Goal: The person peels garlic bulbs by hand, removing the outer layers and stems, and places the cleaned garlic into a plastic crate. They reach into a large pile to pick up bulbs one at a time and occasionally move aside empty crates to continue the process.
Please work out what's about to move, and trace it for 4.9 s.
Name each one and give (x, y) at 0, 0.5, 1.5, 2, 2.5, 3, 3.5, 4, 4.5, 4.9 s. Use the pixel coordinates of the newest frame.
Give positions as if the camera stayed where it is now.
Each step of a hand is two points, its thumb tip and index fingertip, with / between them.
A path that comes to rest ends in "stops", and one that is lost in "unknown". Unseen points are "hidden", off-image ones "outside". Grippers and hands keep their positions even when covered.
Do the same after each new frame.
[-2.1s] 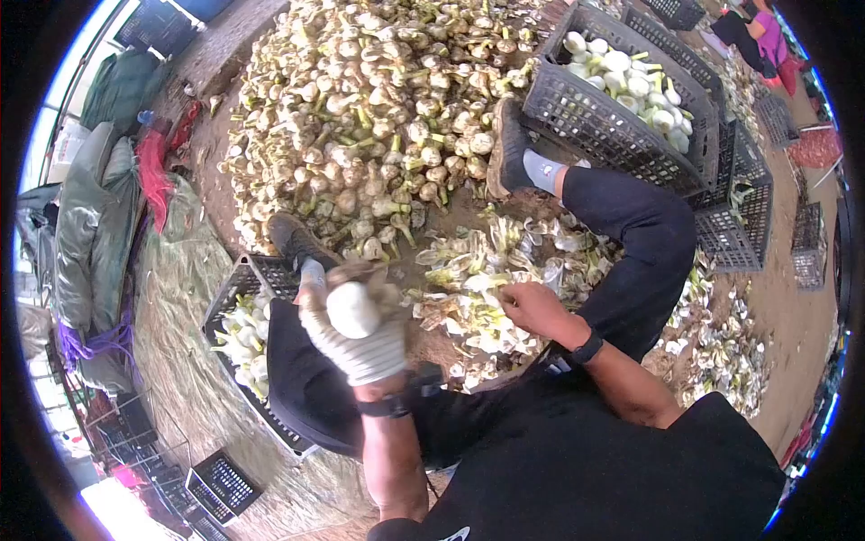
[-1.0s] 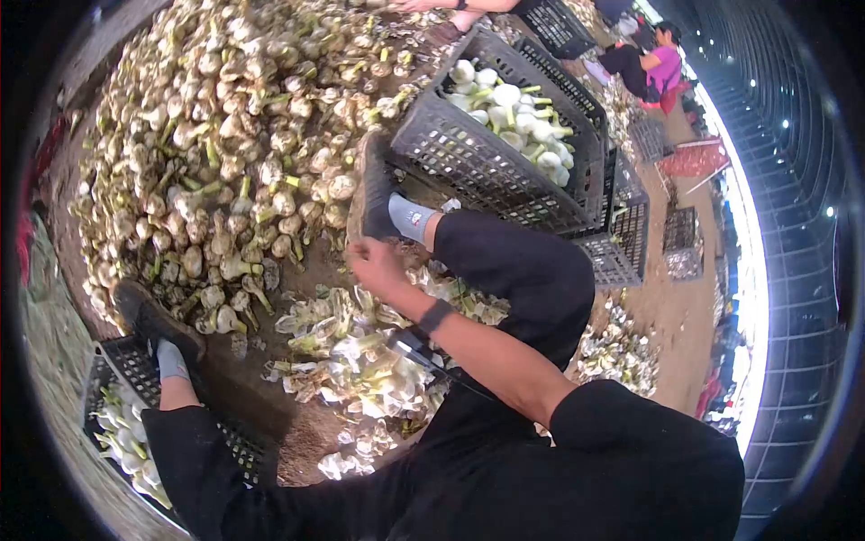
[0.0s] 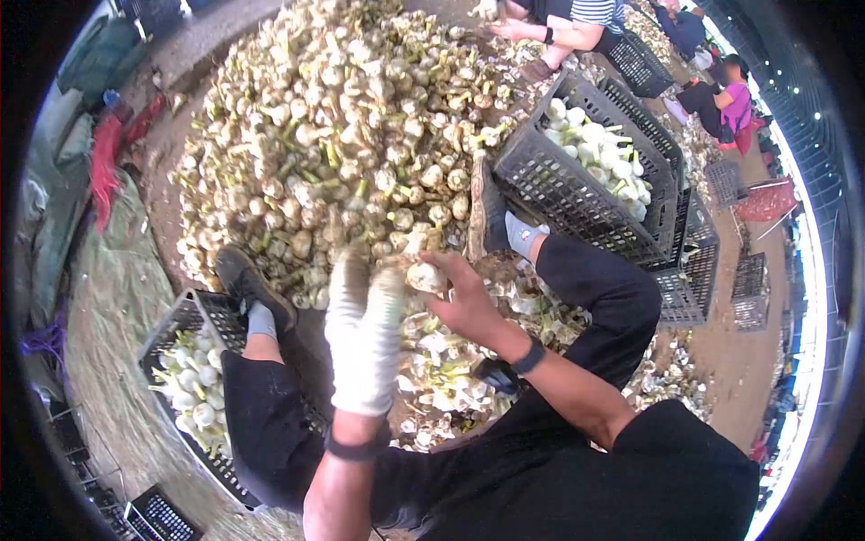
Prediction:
garlic bulb: (426, 277) (471, 334) (472, 331) (475, 342) (464, 338) (477, 334) (475, 316) (442, 328) (466, 341) (474, 337)
left hand: (386, 274)/(368, 252) (499, 352)/(469, 307) (489, 335)/(476, 302) (463, 325)/(482, 307) (440, 306)/(472, 309) (456, 306)/(484, 315) (463, 315)/(451, 294) (413, 315)/(436, 291) (447, 318)/(467, 304) (458, 319)/(467, 304)
right hand: (427, 297)/(425, 253) (486, 329)/(491, 319) (506, 320)/(489, 321) (502, 329)/(484, 325) (495, 327)/(482, 332) (494, 321)/(476, 317) (494, 325)/(488, 304) (492, 323)/(497, 308) (486, 349)/(483, 329) (485, 358)/(499, 336)

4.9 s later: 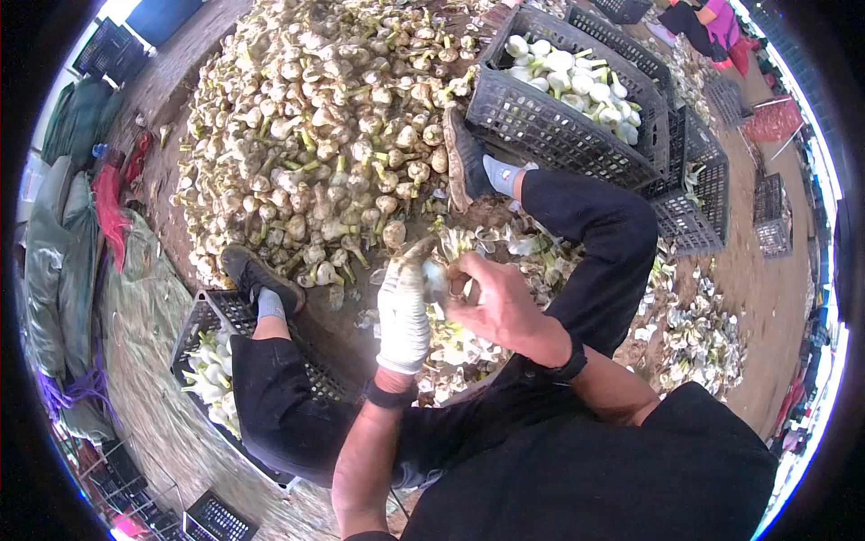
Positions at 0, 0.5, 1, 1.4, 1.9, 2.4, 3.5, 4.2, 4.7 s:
garlic bulb: (434, 279) (435, 289) (445, 286) (427, 286) (429, 287) (428, 296) (598, 104) hidden hidden
garlic bulb: hidden hidden hidden hidden hidden hidden hidden (411, 173) (412, 244)
left hand: (410, 262)/(427, 247) (414, 275)/(424, 241) (417, 268)/(437, 271) (398, 263)/(420, 253) (404, 258)/(416, 263) (409, 266)/(427, 263) (495, 302)/(460, 247) (463, 290)/(449, 259) (431, 260)/(405, 224)
right hand: (448, 299)/(459, 274) (480, 267)/(483, 267) (470, 267)/(472, 259) (478, 291)/(468, 277) (442, 300)/(441, 277) (464, 285)/(474, 289) (613, 120)/(575, 115) (417, 184)/(414, 178) (439, 235)/(428, 234)

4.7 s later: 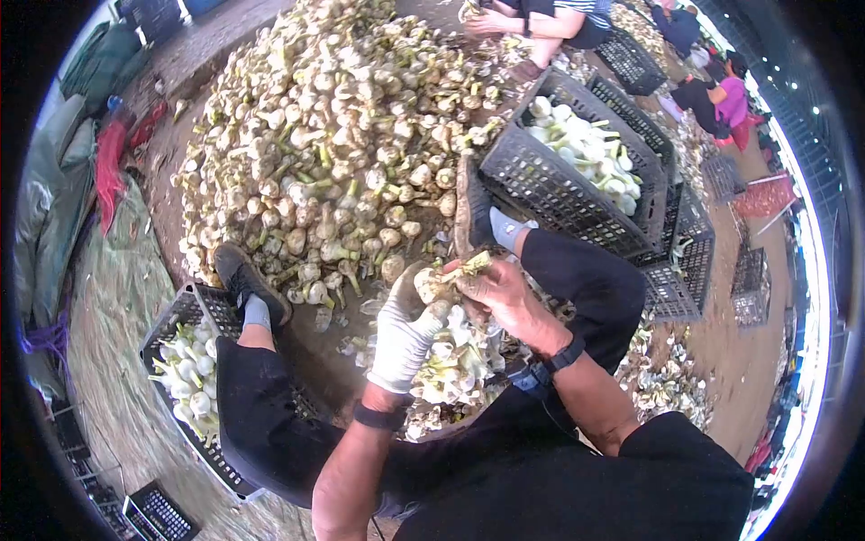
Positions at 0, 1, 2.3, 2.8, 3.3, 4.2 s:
garlic bulb: (432, 284) (448, 310) (446, 315) (432, 319) (453, 313) (460, 327)
left hand: (451, 302)/(426, 264) (455, 306)/(454, 303) (409, 287)/(463, 310) (404, 300)/(430, 295) (427, 294)/(448, 276) (441, 311)/(446, 301)
right hand: (461, 280)/(448, 277) (480, 298)/(468, 309) (472, 305)/(460, 306) (476, 296)/(471, 302) (455, 330)/(463, 309) (481, 315)/(487, 304)

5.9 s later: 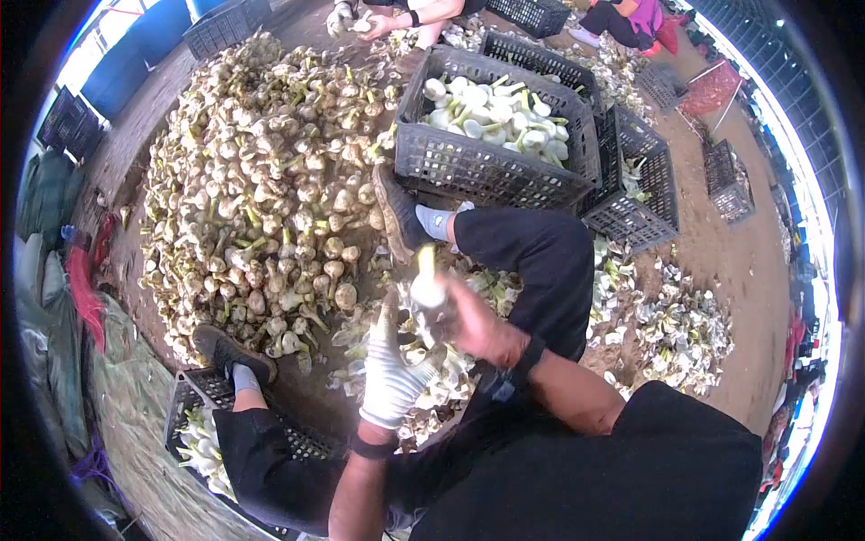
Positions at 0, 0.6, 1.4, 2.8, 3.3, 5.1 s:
garlic bulb: hidden hidden (342, 276) (378, 337) (384, 349) (357, 362)
left hand: (438, 346)/(393, 296) (425, 360)/(412, 329) (360, 320)/(313, 303) (400, 342)/(363, 317) (403, 353)/(368, 319) (333, 385)/(346, 352)
right hand: (446, 280)/(429, 281) (374, 257)/(371, 239) (344, 256)/(343, 282) (387, 324)/(394, 325) (393, 329)/(396, 328) (386, 365)/(368, 350)

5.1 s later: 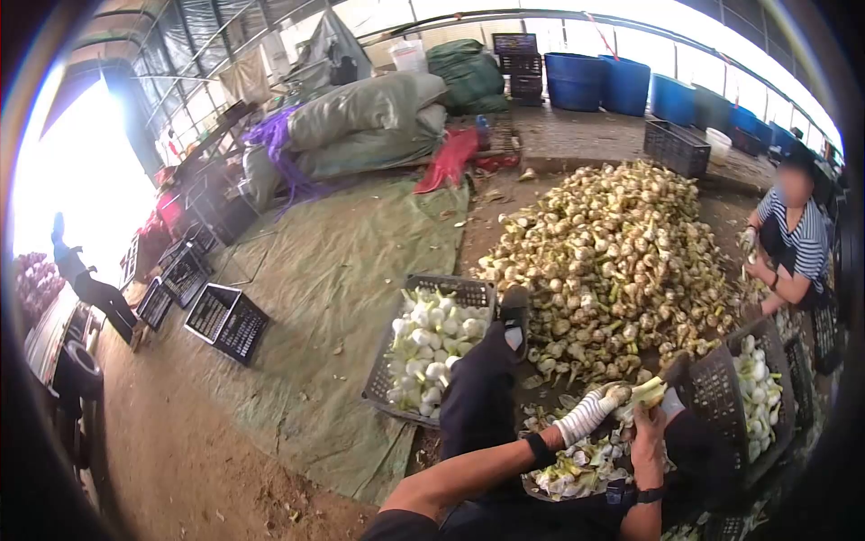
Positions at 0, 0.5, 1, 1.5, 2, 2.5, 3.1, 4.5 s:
garlic bulb: (632, 402) (633, 381) (622, 381) (624, 368) (599, 372) (616, 385) (615, 382) hidden
left hand: (626, 393)/(633, 393) (625, 366)/(629, 358) (632, 377)/(619, 355) (625, 362)/(626, 359) (598, 353)/(613, 355) (612, 370)/(614, 361) (608, 361)/(615, 362) (631, 380)/(632, 374)
right hand: (635, 419)/(636, 405) (641, 385)/(640, 379) (638, 405)/(644, 398) (628, 382)/(631, 375) (642, 400)/(635, 404) (632, 381)/(633, 379) (617, 414)/(622, 409) (640, 379)/(643, 367)

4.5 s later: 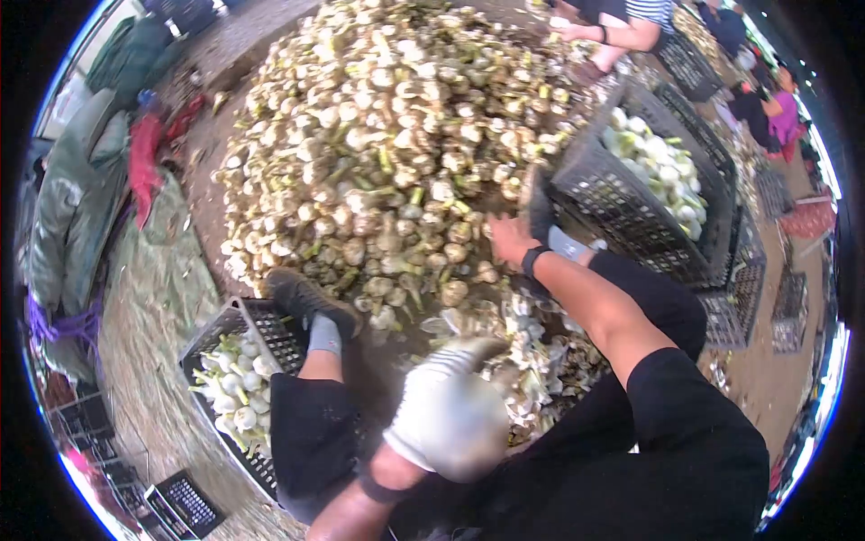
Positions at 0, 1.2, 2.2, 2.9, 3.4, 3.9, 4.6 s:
garlic bulb: (492, 230) (497, 352) (507, 333) (505, 342) (521, 344) (499, 327) (480, 373)
left hand: (504, 371)/(498, 348) (506, 382)/(469, 329) (512, 368)/(484, 326) (514, 356)/(486, 311) (502, 357)/(501, 333) (483, 332)/(472, 314) (454, 350)/(476, 330)
right hand: (500, 244)/(493, 224) (514, 342)/(518, 330) (541, 327)/(534, 313) (528, 345)/(526, 322) (540, 326)/(533, 306) (504, 340)/(501, 321) (516, 416)/(505, 358)

